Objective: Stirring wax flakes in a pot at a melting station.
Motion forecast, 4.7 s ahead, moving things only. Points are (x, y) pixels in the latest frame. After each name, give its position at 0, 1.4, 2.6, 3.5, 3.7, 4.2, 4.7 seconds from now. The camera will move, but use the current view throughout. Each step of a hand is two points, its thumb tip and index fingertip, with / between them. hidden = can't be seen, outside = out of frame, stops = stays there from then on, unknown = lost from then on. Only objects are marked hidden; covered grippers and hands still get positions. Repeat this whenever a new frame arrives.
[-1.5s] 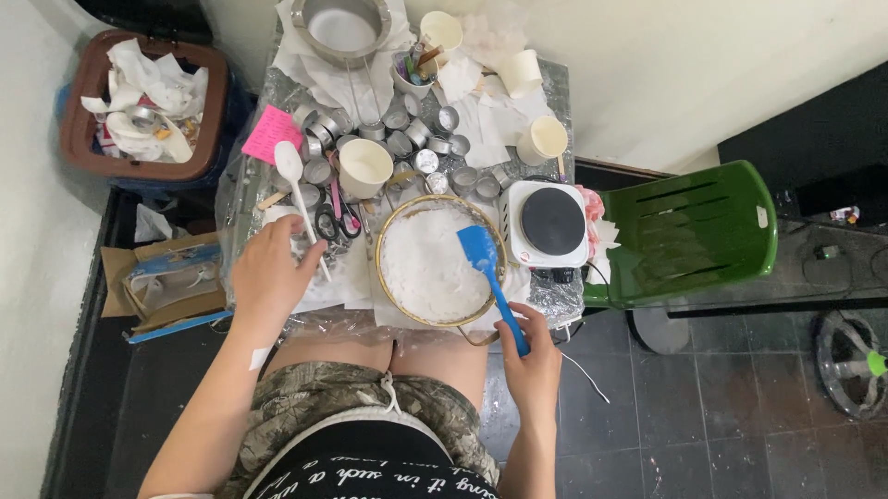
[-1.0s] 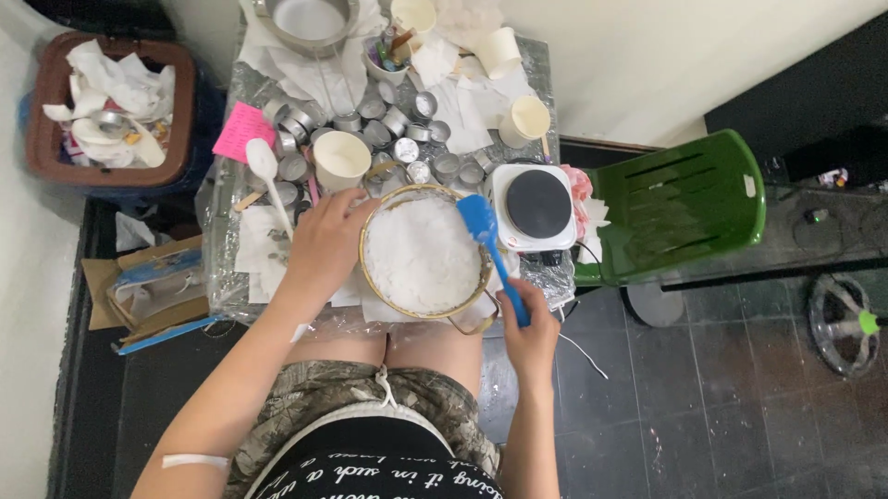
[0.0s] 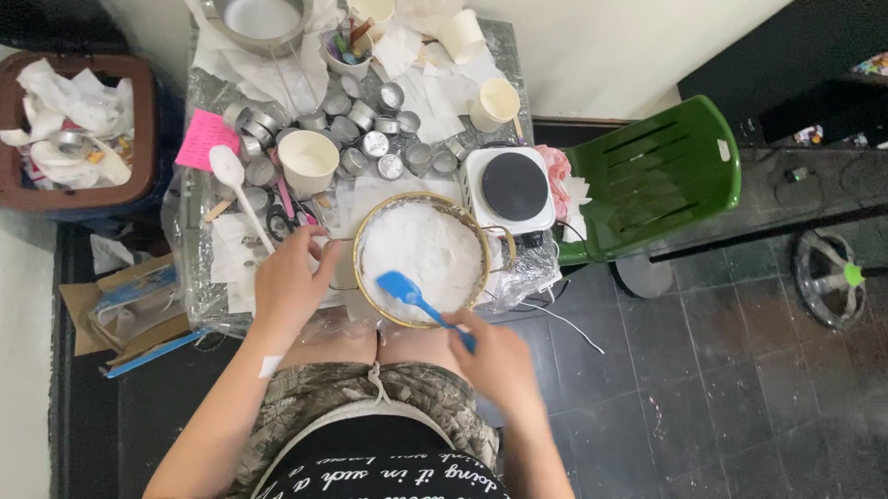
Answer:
blue silicone spatula: (427, 309) (476, 261) (484, 279) (506, 260) (499, 255) (442, 238) (457, 238)
left hand: (336, 247)/(322, 238) (390, 322)/(409, 320) (388, 316)/(414, 317) (393, 319)/(412, 327) stops
right hand: (452, 331)/(448, 315) (495, 281)/(493, 265) (515, 305)/(510, 281) (508, 267)/(525, 268) (519, 255)/(520, 254) (425, 246)/(438, 241) (472, 218)/(464, 232)

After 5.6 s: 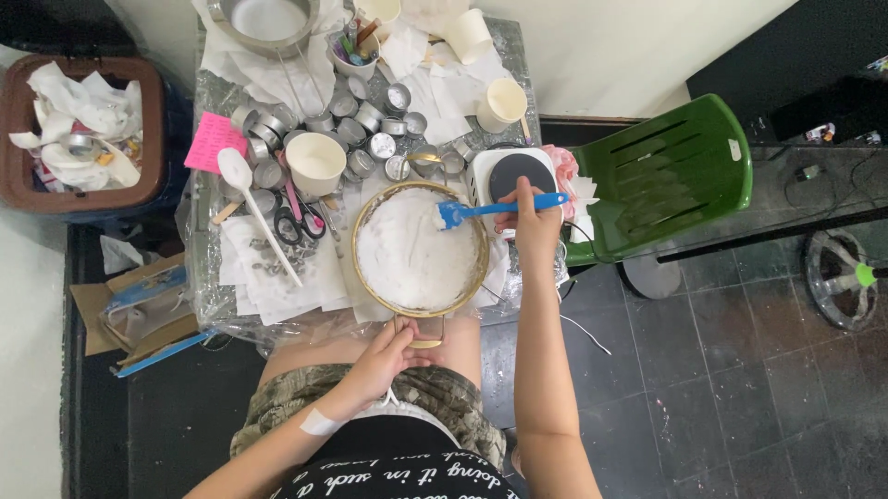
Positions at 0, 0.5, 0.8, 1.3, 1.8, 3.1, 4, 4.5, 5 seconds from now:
blue silicone spatula: (499, 208) (468, 241) (459, 247) (465, 268) (540, 276) (527, 279) (525, 231) (499, 287) (471, 260)
left hand: (407, 326)/(421, 327) (397, 333)/(406, 336) (396, 336)/(403, 339) (384, 327)/(392, 333) (383, 318)/(401, 314) (409, 337)/(393, 329) (414, 344)/(403, 313) (408, 332)/(408, 316) (391, 326)/(394, 322)
right hand: (524, 180)/(506, 202) (488, 223)/(472, 233) (483, 232)/(466, 242) (482, 279)/(468, 279) (584, 284)/(558, 286) (547, 276)/(535, 283) (556, 219)/(539, 232) (511, 278)/(507, 286) (478, 251)/(474, 262)

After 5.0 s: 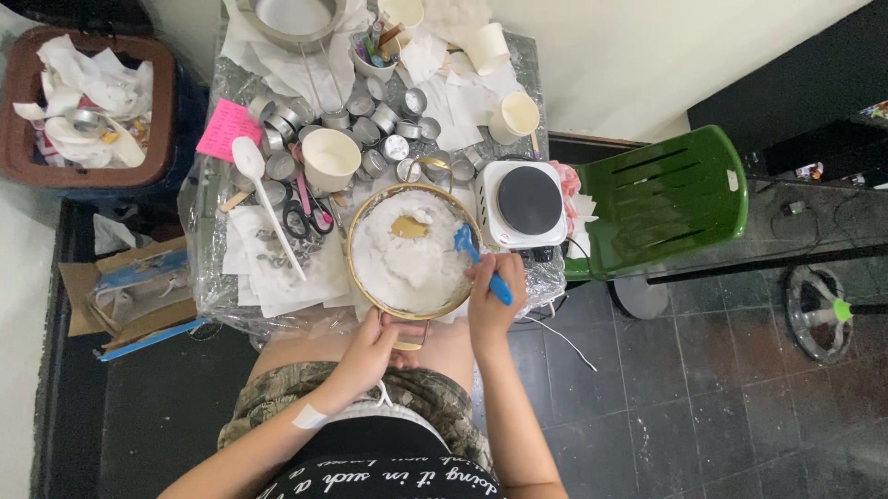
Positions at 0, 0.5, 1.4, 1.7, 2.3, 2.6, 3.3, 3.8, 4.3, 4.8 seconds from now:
blue silicone spatula: (481, 263) (502, 268) (487, 225) (459, 207) (457, 189) (425, 190) (455, 259) (489, 256) (455, 268) (513, 269)
left hand: (394, 324)/(397, 320) (375, 304)/(362, 290) (372, 310)/(341, 239) (366, 305)/(348, 230) (357, 288)/(355, 213) (357, 278)/(365, 209) (361, 261)/(362, 236) (358, 272)/(363, 253) (361, 290)/(366, 269) (466, 348)/(472, 350)
right hand: (490, 255)/(485, 266) (521, 286)/(526, 275) (507, 236)/(501, 222) (495, 219)/(486, 206) (477, 187)/(465, 179) (444, 180)/(435, 176) (515, 261)/(481, 256) (534, 275)/(525, 261) (495, 294)/(488, 282) (545, 291)/(531, 269)

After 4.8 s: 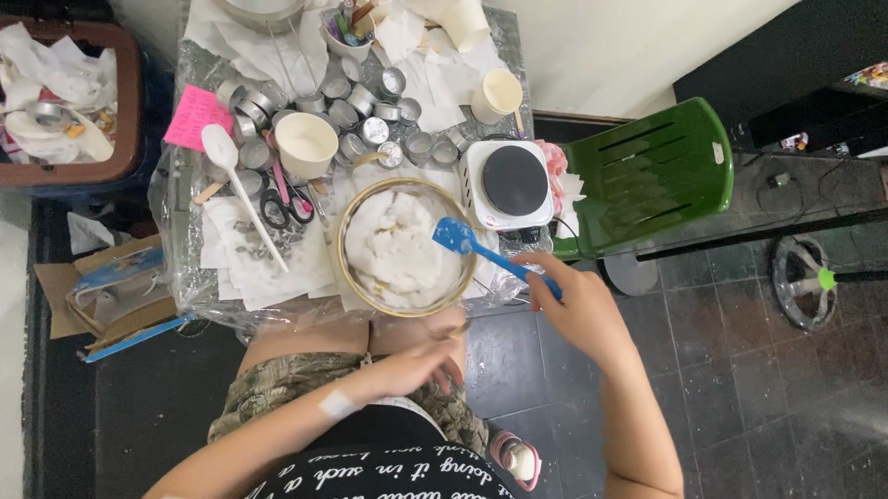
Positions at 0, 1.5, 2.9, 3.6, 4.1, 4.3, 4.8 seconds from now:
blue silicone spatula: (497, 259) (473, 307) (470, 213) (443, 207) (489, 276) (474, 287) (476, 288)
left hand: (452, 340)/(459, 341) (334, 280)/(305, 235) (356, 315)/(335, 272) stops
right hand: (529, 280)/(514, 259) (477, 317)/(479, 322) (486, 210)/(482, 206) (455, 193)/(451, 192) (532, 285)/(536, 283) (519, 294)/(525, 292) (512, 289)/(521, 287)

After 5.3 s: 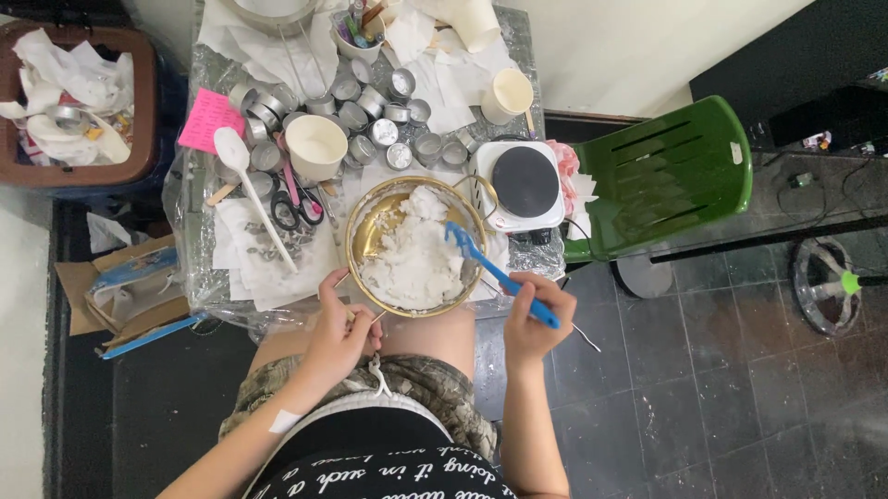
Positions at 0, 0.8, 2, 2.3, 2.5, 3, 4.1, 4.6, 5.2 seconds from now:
blue silicone spatula: (501, 276) (494, 279) (483, 216) (462, 202) (458, 200) (460, 209) (460, 204) (439, 195) (467, 249)
right hand: (526, 282)/(537, 288) (493, 285)/(509, 291) (485, 220)/(497, 215) (465, 206)/(473, 199) (461, 203)/(471, 193) (467, 214)/(474, 208) (471, 201)/(486, 198) (451, 188)/(461, 183) (475, 249)/(483, 251)

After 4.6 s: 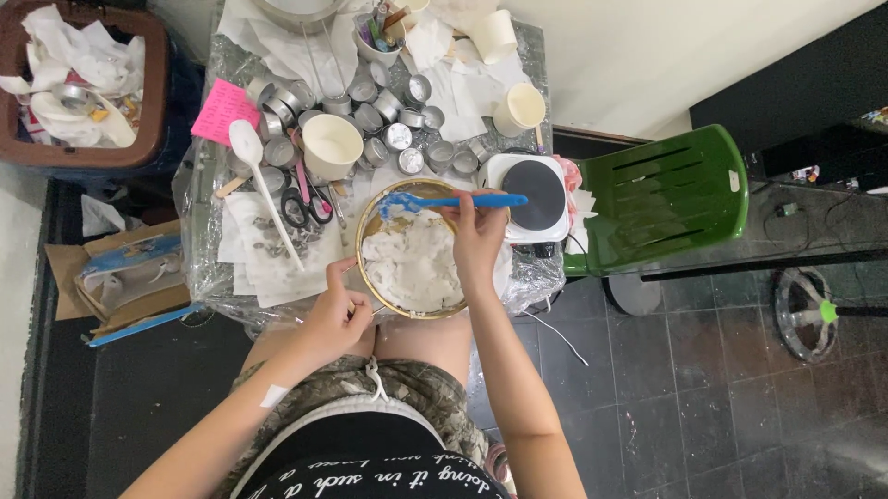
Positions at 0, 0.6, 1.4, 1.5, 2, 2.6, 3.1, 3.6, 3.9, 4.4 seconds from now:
gold two-handled pot: (422, 248) (423, 246) (425, 254) (427, 258) (427, 263) (438, 257) stops
blue silicone spatula: (452, 202) (479, 259) (460, 292) (481, 300) (494, 261) (455, 246) (523, 267) (442, 280) (515, 263) (453, 276)
left hand: (368, 307)/(353, 263) (371, 309)/(354, 268) (445, 366)/(451, 325) (461, 381)/(470, 332) (365, 208)/(339, 185) (362, 232)/(356, 204) (358, 240)/(351, 214) (355, 240)/(348, 218) (364, 238)/(350, 220) (344, 239)/(340, 221)
right hand: (466, 196)/(476, 192) (487, 259)/(495, 262) (473, 296)/(466, 296) (507, 298)/(492, 304) (502, 262)/(493, 265) (462, 248)/(449, 260) (530, 265)/(519, 273) (439, 290)/(437, 292) (539, 260)/(515, 272) (463, 310)/(477, 294)

